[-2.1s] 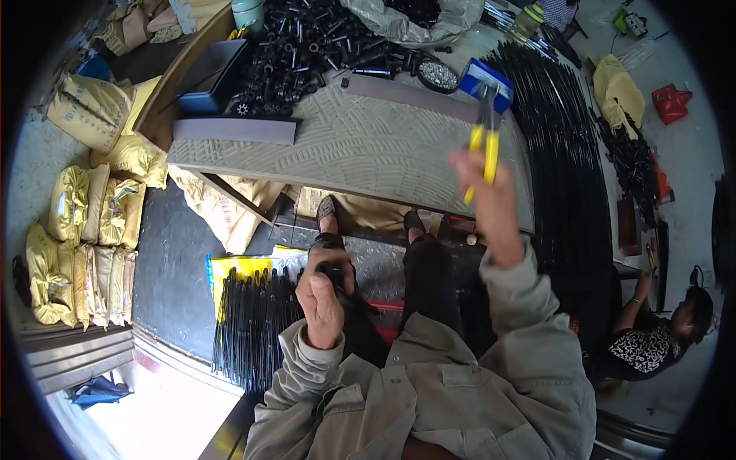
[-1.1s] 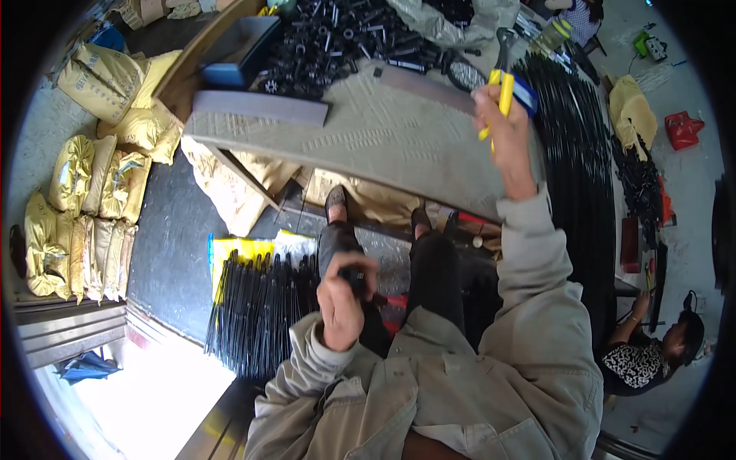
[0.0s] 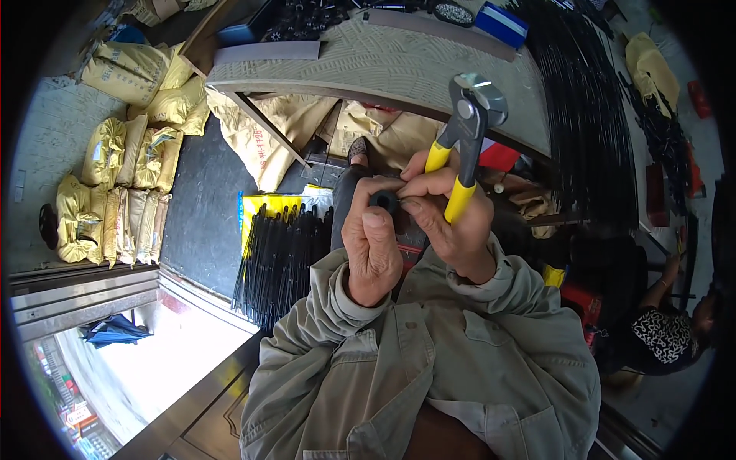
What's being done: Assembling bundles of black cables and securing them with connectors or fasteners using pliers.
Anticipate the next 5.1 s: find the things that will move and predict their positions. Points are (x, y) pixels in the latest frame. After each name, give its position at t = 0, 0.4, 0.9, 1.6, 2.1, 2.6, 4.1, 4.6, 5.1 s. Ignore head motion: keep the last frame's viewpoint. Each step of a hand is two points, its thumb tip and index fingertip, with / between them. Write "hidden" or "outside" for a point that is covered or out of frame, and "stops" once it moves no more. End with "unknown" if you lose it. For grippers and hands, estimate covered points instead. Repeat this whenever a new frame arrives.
yellow-handled pliers: (463, 140) (413, 125) (423, 206) (435, 203) (435, 224) (427, 211) (420, 210) (455, 220) (478, 81)
black rod bundle with round connector: (384, 206) (352, 199) (357, 209) (371, 210) (372, 209) (364, 207) (356, 214) (382, 223) (188, 255)
left hand: (370, 211)/(401, 188) (336, 205)/(369, 179) (337, 211)/(370, 188) (358, 215)/(385, 187) (357, 212)/(391, 191) (352, 212)/(389, 193) (326, 214)/(378, 189) (361, 230)/(408, 204) (91, 393)/(65, 330)
right hand: (406, 205)/(407, 191) (379, 198)/(375, 186) (475, 194)/(462, 185) (487, 201)/(470, 185) (481, 251)/(462, 234) (470, 219)/(462, 203) (466, 219)/(453, 207) (492, 243)/(481, 232) (488, 97)/(491, 78)

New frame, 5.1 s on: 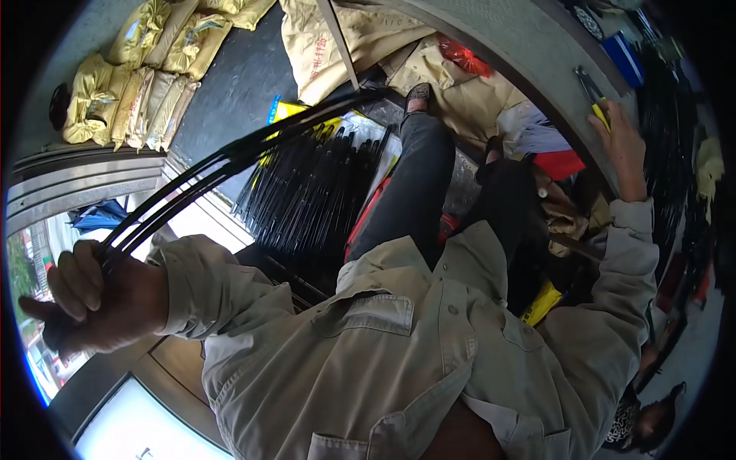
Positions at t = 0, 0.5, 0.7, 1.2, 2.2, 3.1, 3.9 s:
black rod bundle with round connector: (224, 161) (296, 161) hidden hidden hidden hidden hidden
bundle of thin black hinged rods: hidden hidden hidden hidden hidden (626, 49) (625, 91)
left hand: (64, 346)/(33, 265) (338, 127)/(325, 110) (380, 128)/(372, 102) (554, 196)/(578, 178) (577, 264)/(602, 253) unknown
right hand: (594, 118)/(604, 104) (635, 150)/(656, 156) (633, 143)/(649, 151) (659, 139)/(661, 147) unknown

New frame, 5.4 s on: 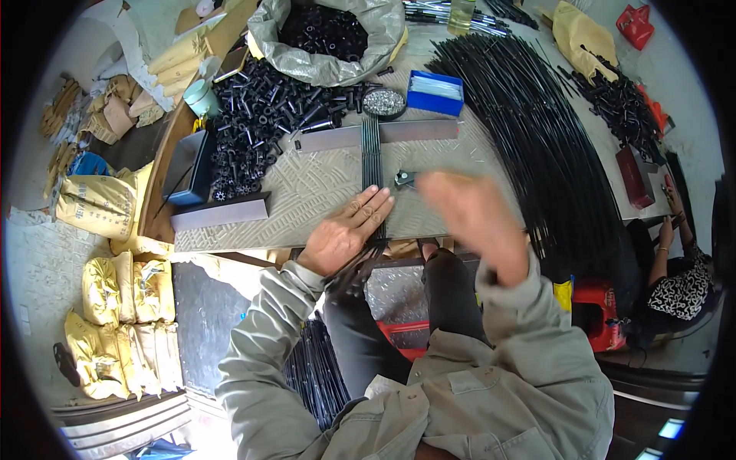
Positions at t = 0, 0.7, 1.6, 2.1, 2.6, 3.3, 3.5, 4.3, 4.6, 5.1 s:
left hand: (385, 246)/(392, 197) (383, 244)/(391, 187) (392, 250)/(387, 193) (392, 248)/(387, 189) (393, 249)/(388, 187) (392, 246)/(391, 187) (396, 259)/(389, 189) (396, 249)/(390, 192) (393, 248)/(387, 187) (401, 265)/(389, 198)
right hand: (431, 196)/(427, 189) (449, 77)/(447, 77) (405, 118)/(395, 117) (404, 119)/(395, 115) (397, 114)/(393, 114) (396, 116)/(392, 115) (396, 115)/(392, 113) (397, 115)/(398, 111) (412, 89)/(411, 89) (445, 90)/(446, 87)

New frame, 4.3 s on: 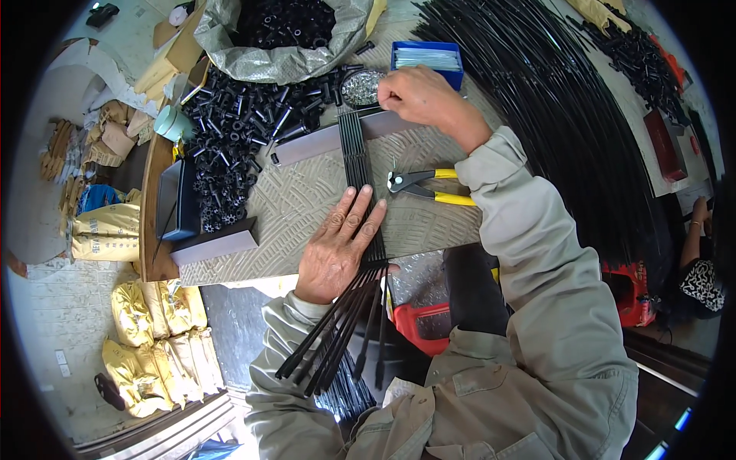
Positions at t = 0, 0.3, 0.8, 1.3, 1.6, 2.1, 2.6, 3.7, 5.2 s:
thin silver wire: hidden hidden hidden (418, 60) (398, 78) (358, 117) (356, 118) (350, 119) hidden
left hand: (396, 265)/(380, 202) (393, 264)/(375, 197) (403, 284)/(379, 211) (405, 284)/(376, 212) (404, 281)/(375, 210) (405, 280)/(377, 210) (404, 281)/(376, 208) (406, 281)/(377, 207) (387, 255)/(384, 200)
right hand: (379, 101)/(379, 97) (391, 67)/(390, 67) (434, 58)/(435, 55) (430, 56)/(428, 55) (400, 63)/(394, 63) (388, 106)/(379, 107) (385, 106)/(378, 108) (363, 108)/(358, 100) (429, 53)/(427, 52)

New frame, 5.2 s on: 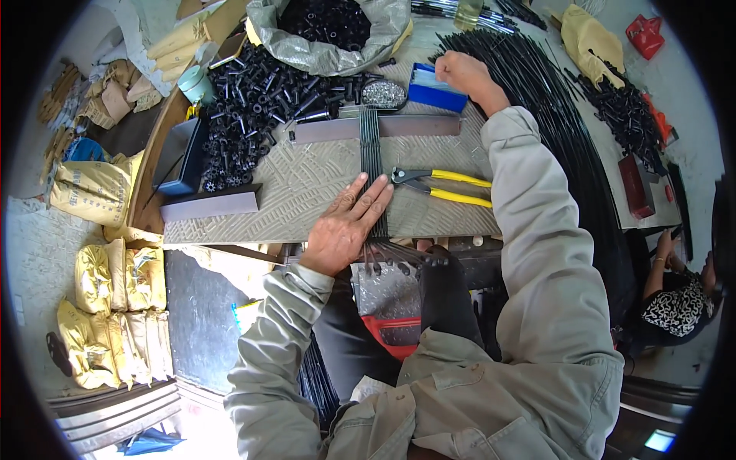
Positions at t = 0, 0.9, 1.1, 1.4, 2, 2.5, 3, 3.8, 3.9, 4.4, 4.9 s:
bundle of thin black hinged rods: (375, 207) (390, 263) (393, 267) (394, 261) (392, 262) (388, 247) (389, 222) (375, 270) (377, 291) (403, 324) (400, 351)
thin silver wire: hidden (420, 209) (426, 212) (433, 209) (432, 227) (423, 245) hidden hidden hidden hidden hidden
left hand: (381, 239)/(390, 187) (411, 216)/(423, 185) (417, 221)/(427, 196) (421, 217)/(430, 194) (424, 243)/(431, 205) (416, 243)/(417, 199) (400, 256)/(409, 212) (389, 325)/(388, 313) (395, 342)/(393, 331) (421, 367)/(418, 352) (387, 333)/(412, 322)
right hand: (445, 79)/(443, 78) (462, 211)/(448, 199) (459, 219)/(444, 204) (470, 215)/(455, 201) (467, 222)/(457, 217) (445, 237)/(435, 218) (489, 381)/(490, 374) (406, 352)/(399, 344) (403, 363)/(397, 355) (406, 364)/(404, 361) (371, 279)/(349, 275)

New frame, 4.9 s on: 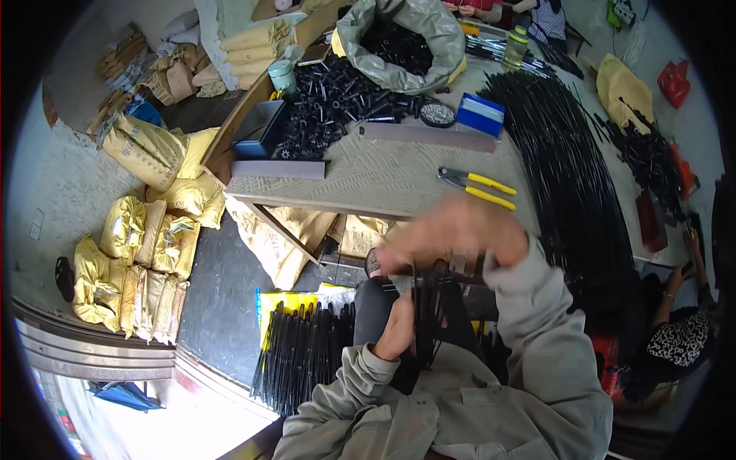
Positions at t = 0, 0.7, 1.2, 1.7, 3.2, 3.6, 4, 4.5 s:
bundle of thin black hinged rods: (425, 316) (419, 290) (415, 303) (431, 340) (451, 351) (449, 352) stops
thin silver wire: hidden hidden hidden (419, 269) (458, 290) (455, 291) (436, 286) (441, 286)
thin silver wire: hidden hidden hidden (421, 275) (458, 296) (456, 297) (433, 293) (440, 294)
black plastic notched connector: hidden (366, 115) (397, 126) (442, 250) (445, 290) (445, 294) (424, 280) (418, 284)
black plastic tube connector: hidden hidden (405, 126) (470, 241) (459, 259) (458, 265) (479, 301) (473, 303)
left hand: (419, 293)/(441, 293) (424, 265)/(435, 268) (420, 270)/(431, 278) (416, 279)/(429, 282) (448, 308)/(438, 290) (444, 308)/(432, 289) (429, 305)/(420, 287) (426, 308)/(414, 290)
right hand: (423, 217)/(405, 215) (370, 123)/(371, 114) (382, 129)/(387, 129) (446, 245)/(438, 239) (434, 277)/(441, 273) (437, 283)/(434, 275) (469, 282)/(450, 275) (456, 290)/(449, 280)

